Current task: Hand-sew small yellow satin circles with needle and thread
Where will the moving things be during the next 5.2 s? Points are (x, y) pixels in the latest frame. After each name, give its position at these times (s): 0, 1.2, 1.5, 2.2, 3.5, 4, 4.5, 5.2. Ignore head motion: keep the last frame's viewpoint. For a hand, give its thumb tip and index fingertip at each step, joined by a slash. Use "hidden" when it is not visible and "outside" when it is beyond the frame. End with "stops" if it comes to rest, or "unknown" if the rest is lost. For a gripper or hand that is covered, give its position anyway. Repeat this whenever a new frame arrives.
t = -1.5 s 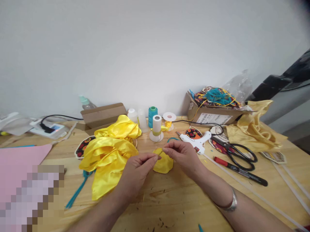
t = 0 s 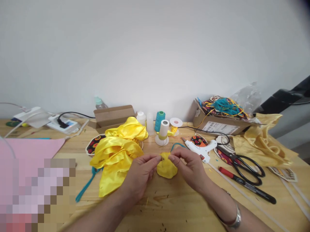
left hand: (163, 156)/(165, 160) (169, 164)/(172, 166) (166, 159)/(168, 164) (166, 159)/(168, 160) (169, 167)/(173, 171) (168, 167)/(174, 168) (167, 161)/(170, 164) (165, 160)/(168, 171)
right hand: (170, 156)/(169, 161) (170, 157)/(169, 162) (171, 154)/(169, 159) (168, 156)/(168, 158) (168, 165)/(168, 169) (167, 163)/(169, 163) (168, 161)/(161, 162) (170, 160)/(164, 163)

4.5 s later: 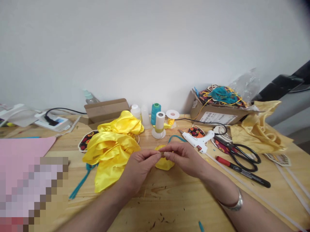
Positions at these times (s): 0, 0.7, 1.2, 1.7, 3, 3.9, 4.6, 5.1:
left hand: (163, 154)/(166, 156) (161, 153)/(164, 164) (164, 154)/(166, 157) (162, 154)/(165, 156) (159, 152)/(160, 154) stops
right hand: (164, 154)/(157, 155) (167, 153)/(161, 156) (165, 154)/(160, 156) (164, 155)/(157, 155) (163, 153)/(162, 155) (164, 152)/(163, 156) (165, 151)/(164, 156) (166, 150)/(163, 153)

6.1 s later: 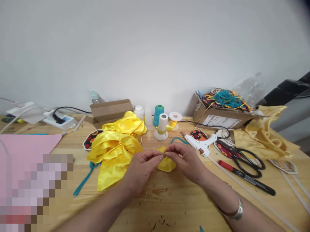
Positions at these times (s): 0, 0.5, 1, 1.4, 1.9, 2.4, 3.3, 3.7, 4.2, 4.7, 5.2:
left hand: (165, 155)/(168, 157) (165, 153)/(167, 156) (163, 152)/(164, 157) (163, 154)/(164, 158) (165, 155)/(166, 159) (164, 155)/(167, 159) (163, 155)/(168, 155) (163, 154)/(167, 157) (162, 155)/(165, 157) (162, 155)/(163, 157) (161, 155)/(161, 156)

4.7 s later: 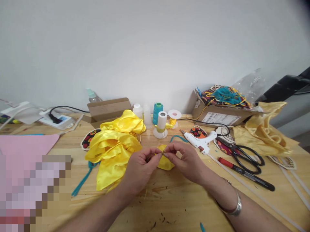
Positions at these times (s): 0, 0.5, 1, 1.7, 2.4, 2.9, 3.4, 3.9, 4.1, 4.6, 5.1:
left hand: (162, 153)/(163, 155) (161, 153)/(160, 155) (162, 153)/(163, 146) (162, 153)/(164, 153) (162, 154)/(163, 156) (163, 153)/(163, 156) (163, 153)/(163, 157) (164, 154)/(164, 156) (163, 154)/(164, 157) (163, 154)/(164, 157) (162, 153)/(163, 154)

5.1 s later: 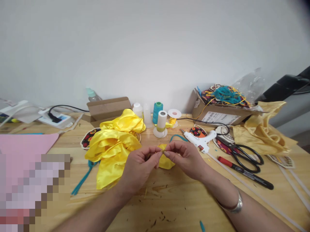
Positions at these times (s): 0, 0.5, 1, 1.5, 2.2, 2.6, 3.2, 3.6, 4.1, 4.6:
left hand: (163, 152)/(163, 153) (163, 152)/(163, 155) (162, 154)/(163, 158) (162, 154)/(164, 155) (161, 153)/(163, 150) (160, 154)/(165, 156) (162, 153)/(164, 157) (162, 154)/(165, 158) stops

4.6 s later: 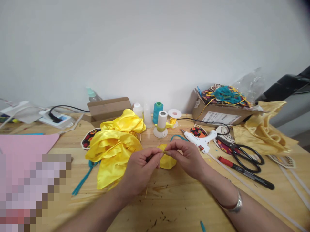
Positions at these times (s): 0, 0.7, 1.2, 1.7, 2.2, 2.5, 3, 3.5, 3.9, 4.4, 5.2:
left hand: (162, 154)/(164, 159) (162, 154)/(165, 159) (161, 155)/(165, 160) (162, 154)/(165, 159) (162, 153)/(165, 159) (162, 154)/(164, 161) (163, 153)/(168, 151) (162, 151)/(168, 151) (162, 151)/(168, 150) (162, 151)/(168, 152) (164, 153)/(169, 155)

